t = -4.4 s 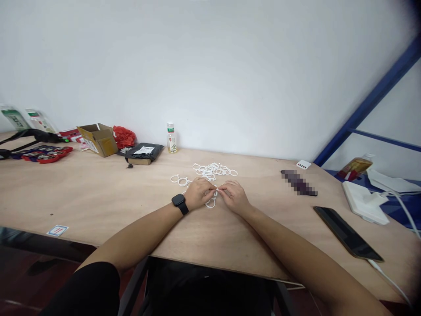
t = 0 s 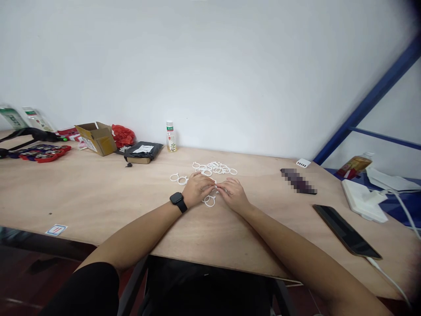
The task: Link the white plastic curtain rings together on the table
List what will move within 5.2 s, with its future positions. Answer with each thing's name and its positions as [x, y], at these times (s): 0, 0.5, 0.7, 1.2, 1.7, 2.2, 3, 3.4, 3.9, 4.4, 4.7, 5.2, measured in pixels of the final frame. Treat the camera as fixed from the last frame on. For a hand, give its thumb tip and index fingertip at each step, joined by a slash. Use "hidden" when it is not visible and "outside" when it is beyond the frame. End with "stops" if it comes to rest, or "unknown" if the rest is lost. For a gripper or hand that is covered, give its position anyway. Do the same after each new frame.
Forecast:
white plastic curtain ring: [234, 171] [234, 171] [234, 171] [234, 171] [234, 171] [234, 171] [234, 171] [234, 171] [234, 171] [233, 172] [234, 179] [225, 178]
right hand: [217, 188]/[214, 187] [217, 187]/[215, 187] [218, 188]/[216, 189] [220, 184]/[219, 186] [220, 187]/[219, 189] [223, 182]/[221, 177] [218, 188]/[215, 188] [218, 187]/[215, 187] [218, 187]/[217, 188] [235, 178]/[233, 171] [234, 182]/[234, 175] [226, 182]/[222, 176]

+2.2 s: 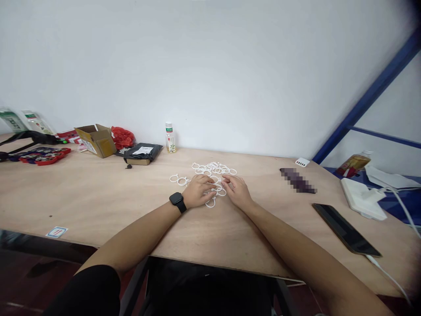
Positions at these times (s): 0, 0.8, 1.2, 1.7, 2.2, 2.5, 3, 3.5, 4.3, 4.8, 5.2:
white plastic curtain ring: [233, 171] [233, 171] [233, 171] [233, 171] [233, 172] [234, 179] [225, 179] [215, 185] [217, 189] stops
left hand: [216, 193]/[218, 188] [216, 189]/[216, 188] [215, 188]/[215, 189] [215, 187]/[215, 188] [215, 190]/[217, 190] [215, 191]/[216, 190] [215, 188]/[216, 182] [213, 185]/[214, 181] [216, 188]/[216, 188] stops
right hand: [223, 182]/[221, 178] [218, 188]/[215, 189] [218, 188]/[215, 188] [218, 188]/[217, 188] [235, 178]/[233, 171] [234, 182]/[233, 175] [225, 182]/[222, 177] [218, 190]/[213, 182] [219, 188]/[217, 188] stops

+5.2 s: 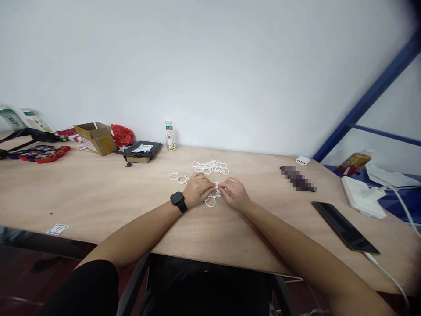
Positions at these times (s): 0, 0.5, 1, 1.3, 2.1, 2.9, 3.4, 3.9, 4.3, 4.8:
white plastic curtain ring: [225, 170] [225, 170] [225, 171] [227, 173] [225, 179] [217, 186] [216, 188] [216, 187] [217, 186] [220, 185]
left hand: [215, 188]/[216, 188] [215, 187]/[216, 187] [213, 183]/[213, 183] [204, 175]/[204, 176] [209, 182]/[209, 181] [215, 187]/[216, 185] [216, 188]/[216, 188] [217, 188]/[215, 188] [205, 174]/[205, 173] [189, 174]/[187, 176]
right hand: [219, 188]/[217, 189] [219, 187]/[217, 187] [228, 177]/[225, 171] [229, 180]/[226, 174] [228, 182]/[223, 179] [218, 186]/[214, 184] [219, 187]/[215, 187] [219, 187]/[216, 189] [222, 183]/[220, 185] [223, 182]/[223, 184]

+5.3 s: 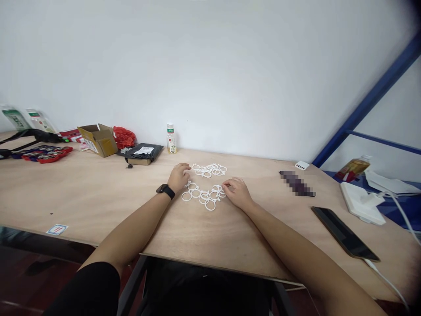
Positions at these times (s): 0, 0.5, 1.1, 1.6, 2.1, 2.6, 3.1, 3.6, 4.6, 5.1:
white plastic curtain ring: [186, 171] [216, 189] [215, 189] [216, 191] [216, 188] hidden hidden hidden hidden hidden
white plastic curtain ring: [183, 182] [183, 182] [183, 182] [183, 182] [186, 183] [189, 183] [201, 189] [205, 189] hidden hidden
white plastic curtain ring: hidden hidden hidden hidden hidden hidden hidden [223, 174] [222, 175] [214, 172]
left hand: [185, 173]/[191, 169] [213, 195]/[218, 201] [211, 190]/[216, 196] [218, 193]/[221, 188] [190, 174]/[192, 173] [186, 182]/[189, 179] [195, 187]/[199, 189] [204, 187]/[203, 190] [206, 187]/[206, 188] [205, 182]/[206, 173]
right hand: [224, 186]/[223, 188] [218, 191]/[215, 190] [216, 192]/[214, 194] [219, 189]/[217, 191] [220, 187]/[218, 189] [223, 186]/[219, 183] [225, 181]/[222, 178] [224, 176]/[226, 174] [225, 178]/[225, 178] [219, 174]/[217, 172]

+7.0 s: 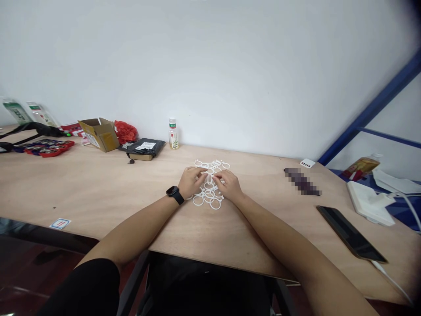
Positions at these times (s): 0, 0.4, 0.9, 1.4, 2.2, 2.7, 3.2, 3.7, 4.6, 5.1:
white plastic curtain ring: [226, 165] [225, 165] [231, 170] [218, 171] [211, 180] [211, 181] hidden hidden hidden hidden
white plastic curtain ring: hidden hidden hidden hidden hidden hidden [218, 170] [223, 173] [224, 170] [209, 180]
left hand: [207, 174]/[208, 171] [201, 175]/[208, 169] [204, 175]/[208, 167] [207, 174]/[208, 169] [210, 178]/[211, 181] [211, 178]/[212, 181] [209, 179]/[209, 181] [209, 181]/[210, 178] [209, 181]/[210, 176] [209, 180]/[213, 176]
right hand: [213, 177]/[212, 179] [228, 170]/[225, 166] [228, 174]/[230, 167] [220, 175]/[217, 167] [213, 177]/[209, 177] [213, 176]/[210, 177] [224, 170]/[220, 168] [228, 174]/[223, 169] [230, 173]/[226, 169] [212, 180]/[209, 175]

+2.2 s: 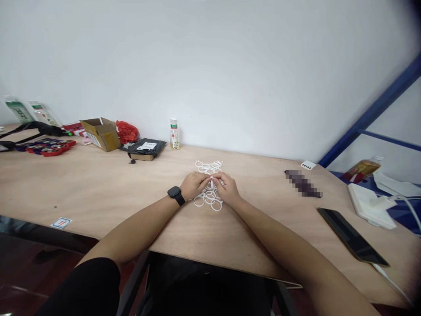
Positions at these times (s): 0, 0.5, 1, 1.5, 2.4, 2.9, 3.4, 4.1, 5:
white plastic curtain ring: hidden hidden [219, 171] [224, 174] [225, 170] [210, 181] stops
right hand: [214, 178]/[210, 178] [214, 177]/[211, 177] [225, 171]/[221, 169] [229, 175]/[224, 170] [230, 174]/[227, 170] [213, 181]/[210, 176] [213, 179]/[212, 175] [217, 176]/[210, 173] [212, 176]/[211, 175]

